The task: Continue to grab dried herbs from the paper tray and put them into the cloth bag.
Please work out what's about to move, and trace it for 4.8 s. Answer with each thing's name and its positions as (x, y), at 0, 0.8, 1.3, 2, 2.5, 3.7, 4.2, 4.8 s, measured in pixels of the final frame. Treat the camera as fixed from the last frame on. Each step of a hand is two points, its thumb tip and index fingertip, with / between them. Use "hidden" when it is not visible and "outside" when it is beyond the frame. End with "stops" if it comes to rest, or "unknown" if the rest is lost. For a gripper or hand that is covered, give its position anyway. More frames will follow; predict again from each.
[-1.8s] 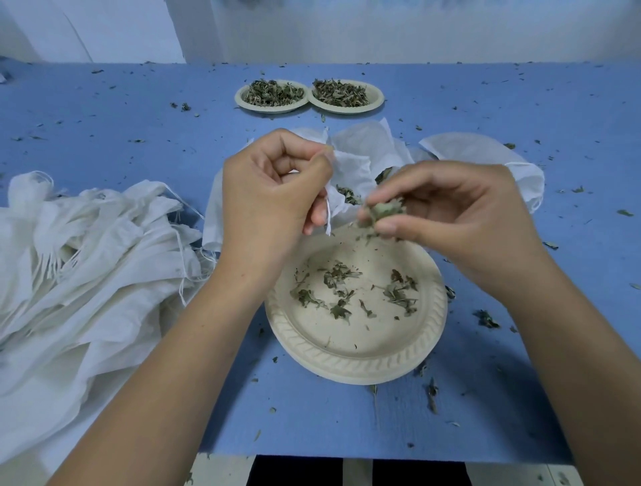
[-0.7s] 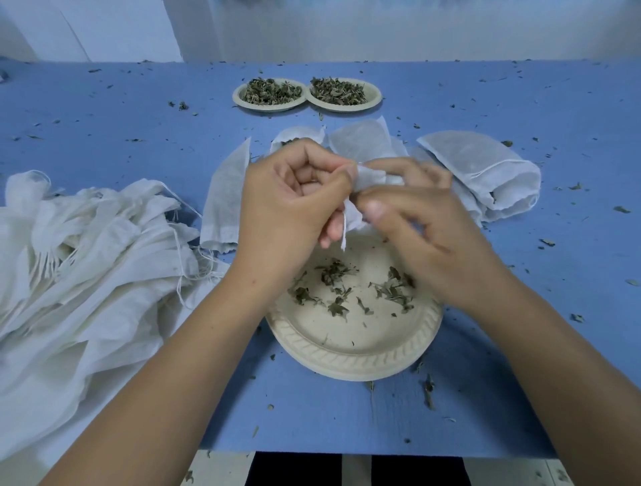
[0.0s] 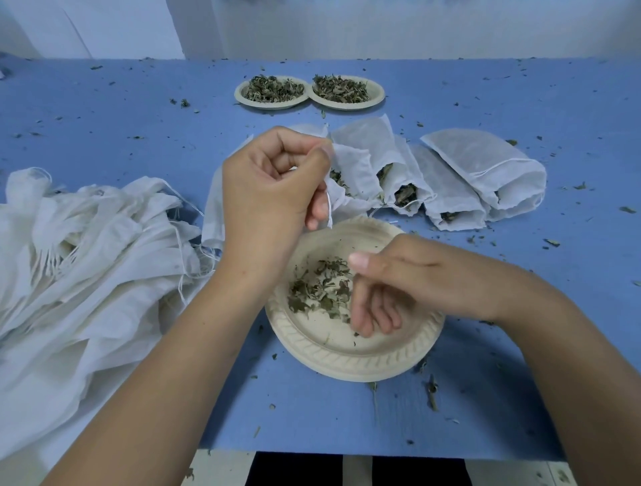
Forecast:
white cloth drawstring bag: (347, 178) (349, 179) (350, 180) (367, 221) (362, 221) (344, 180) stops
pinch of dried herbs: (322, 288) (312, 294) (328, 306) (390, 211) (384, 219) hidden hidden hidden
left hand: (323, 150)/(327, 161) (326, 149)/(327, 163) (328, 151)/(329, 164) (367, 183)/(366, 192) (358, 177)/(358, 188) (320, 153)/(323, 162) (319, 150)/(321, 161) (323, 149)/(322, 160)
right hand: (349, 252)/(355, 322) (304, 337)/(275, 269) (311, 319)/(304, 317) (377, 215)/(358, 205) (372, 213)/(361, 224) (328, 276)/(326, 305) (341, 295)/(331, 280) (340, 305)/(324, 286)

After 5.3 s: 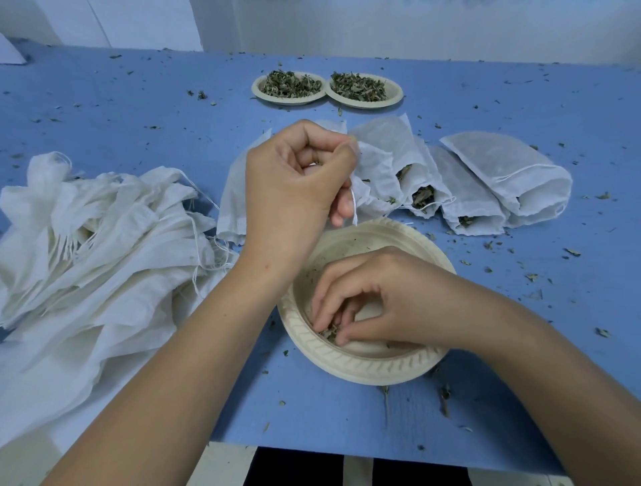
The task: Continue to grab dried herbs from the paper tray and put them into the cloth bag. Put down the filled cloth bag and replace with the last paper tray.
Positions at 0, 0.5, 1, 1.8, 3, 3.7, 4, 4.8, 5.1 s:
white cloth drawstring bag: (372, 178) (371, 178) (372, 200) (363, 182) (375, 203) (503, 128) (469, 142) (454, 158) (454, 158)
paper tray of dried herbs: (365, 90) (365, 90) (365, 90) (365, 90) (365, 90) (365, 90) (365, 90) (364, 79) (380, 89)
dried herb crumbs: (332, 330) (354, 267) (380, 197) hidden hidden hidden hidden hidden hidden
left hand: (349, 145)/(348, 161) (351, 147)/(350, 163) (366, 159)/(366, 172) (340, 148)/(344, 160) (369, 178)/(371, 189) (488, 112)/(513, 76) (429, 147)/(454, 133) (329, 104)/(344, 101) (330, 111)/(334, 120)
right hand: (337, 339)/(318, 333) (340, 308)/(340, 316) (403, 192)/(382, 190) (383, 260)/(381, 251) (350, 244)/(353, 252) (506, 160)/(490, 166) (477, 162)/(470, 198) (376, 94)/(374, 104) (374, 114)/(369, 111)

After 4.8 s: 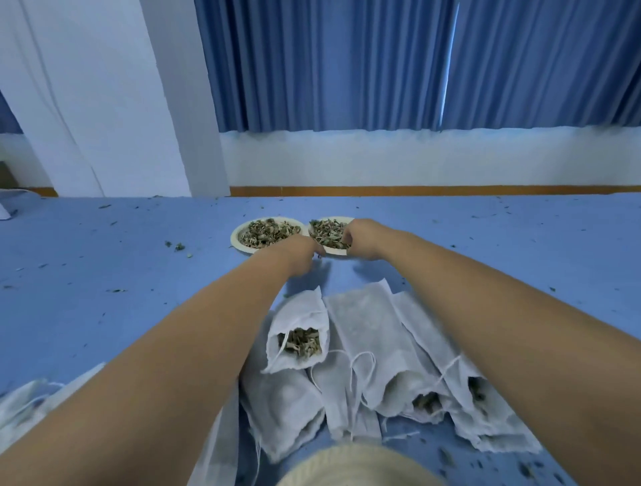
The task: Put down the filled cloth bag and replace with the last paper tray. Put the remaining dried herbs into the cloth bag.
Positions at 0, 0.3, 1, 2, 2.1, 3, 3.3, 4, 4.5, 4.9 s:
paper tray of dried herbs: (340, 235) (358, 240) (344, 240) outside outside outside stops
white cloth drawstring bag: hidden hidden hidden hidden hidden outside outside (311, 331) (331, 347) (340, 361)
left hand: (307, 259)/(323, 252) (310, 262)/(314, 268) (318, 219)/(317, 202) outside outside outside (96, 463)/(108, 446) outside outside (254, 480)/(267, 476)
right hand: (354, 248)/(353, 255) (354, 263)/(350, 259) (385, 265)/(376, 263) outside outside outside outside (407, 318)/(419, 370) (425, 338)/(442, 390) (428, 352)/(439, 393)

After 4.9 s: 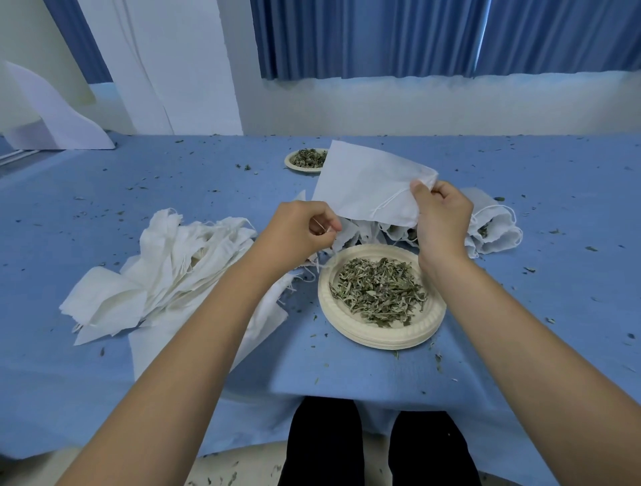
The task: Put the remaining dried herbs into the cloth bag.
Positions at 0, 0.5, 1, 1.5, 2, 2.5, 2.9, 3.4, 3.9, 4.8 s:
white cloth drawstring bag: (371, 184) (377, 190) (371, 191) (376, 193) (371, 194) (360, 196) (364, 196) (355, 194) (332, 199) (352, 203)
pinch of dried herbs: hidden hidden hidden hidden hidden hidden hidden hidden (395, 265) (387, 226)
left hand: (330, 233)/(336, 232) (310, 232)/(338, 227) (328, 248)/(328, 258) (308, 241)/(334, 243) (281, 251)/(279, 259) (376, 209)/(374, 204) (369, 205)/(367, 195) (379, 212)/(385, 204) (353, 225)/(357, 222) (370, 224)/(370, 228)
right hand: (413, 181)/(415, 191) (418, 186)/(419, 196) (412, 189)/(409, 199) (418, 191)/(417, 197) (409, 188)/(413, 194) (380, 200)/(385, 204) (389, 209)/(397, 210) (384, 213)/(386, 212) (387, 275)/(382, 267) (391, 229)/(390, 221)

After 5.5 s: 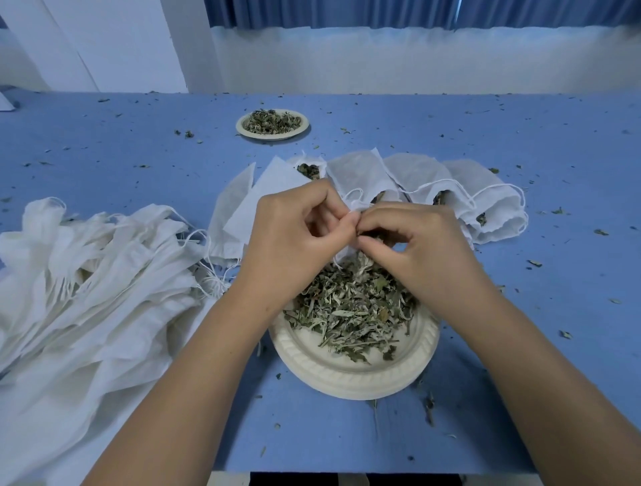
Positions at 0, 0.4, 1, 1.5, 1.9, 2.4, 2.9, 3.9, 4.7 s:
white cloth drawstring bag: (280, 190) (331, 197) (341, 230) (355, 240) (356, 210) (331, 212) (326, 205) (347, 241) (351, 231)
pinch of dried herbs: (379, 236) (363, 218) (363, 219) hidden hidden hidden hidden hidden hidden
pinch of dried herbs: hidden hidden hidden hidden hidden hidden (345, 285) (361, 232) (358, 221)
left hand: (354, 215)/(346, 225) (340, 204)/(333, 218) (341, 204)/(336, 215) (358, 215)/(350, 224) (356, 210)/(351, 220) (320, 182)/(314, 196) (311, 174)/(308, 194) (351, 205)/(339, 222) (340, 199)/(329, 216)
right hand: (352, 238)/(349, 238) (360, 237)/(359, 207) (354, 232)/(345, 209) (366, 229)/(361, 234) (341, 243)/(346, 263) (373, 231)/(374, 259) (325, 299)/(313, 288) (367, 226)/(354, 216) (366, 211)/(349, 203)

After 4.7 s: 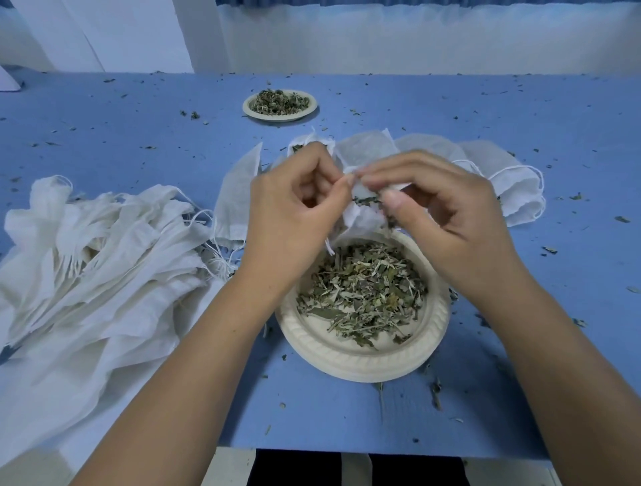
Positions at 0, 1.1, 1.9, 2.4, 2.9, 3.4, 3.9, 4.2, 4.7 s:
white cloth drawstring bag: (361, 212) (354, 196) (353, 215) (359, 215) (361, 211) (347, 192) (353, 193) (351, 193) (356, 195)
pinch of dried herbs: hidden (367, 258) (373, 201) (373, 208) hidden hidden hidden hidden hidden
pinch of dried herbs: hidden hidden hidden hidden hidden hidden (376, 267) (376, 251) (389, 221)
left hand: (350, 179)/(338, 196) (343, 172)/(336, 188) (352, 180)/(339, 198) (352, 180)/(341, 196) (362, 184)/(350, 198) (333, 163)/(322, 181) (338, 167)/(330, 183) (337, 165)/(327, 182) (345, 175)/(334, 193)
right hand: (377, 191)/(359, 183) (370, 260)/(363, 254) (368, 221)/(378, 186) (385, 190)/(361, 208) (358, 225)/(331, 253) (369, 272)/(363, 259) (371, 274)/(356, 264) (375, 252)/(366, 244) (379, 215)/(390, 192)

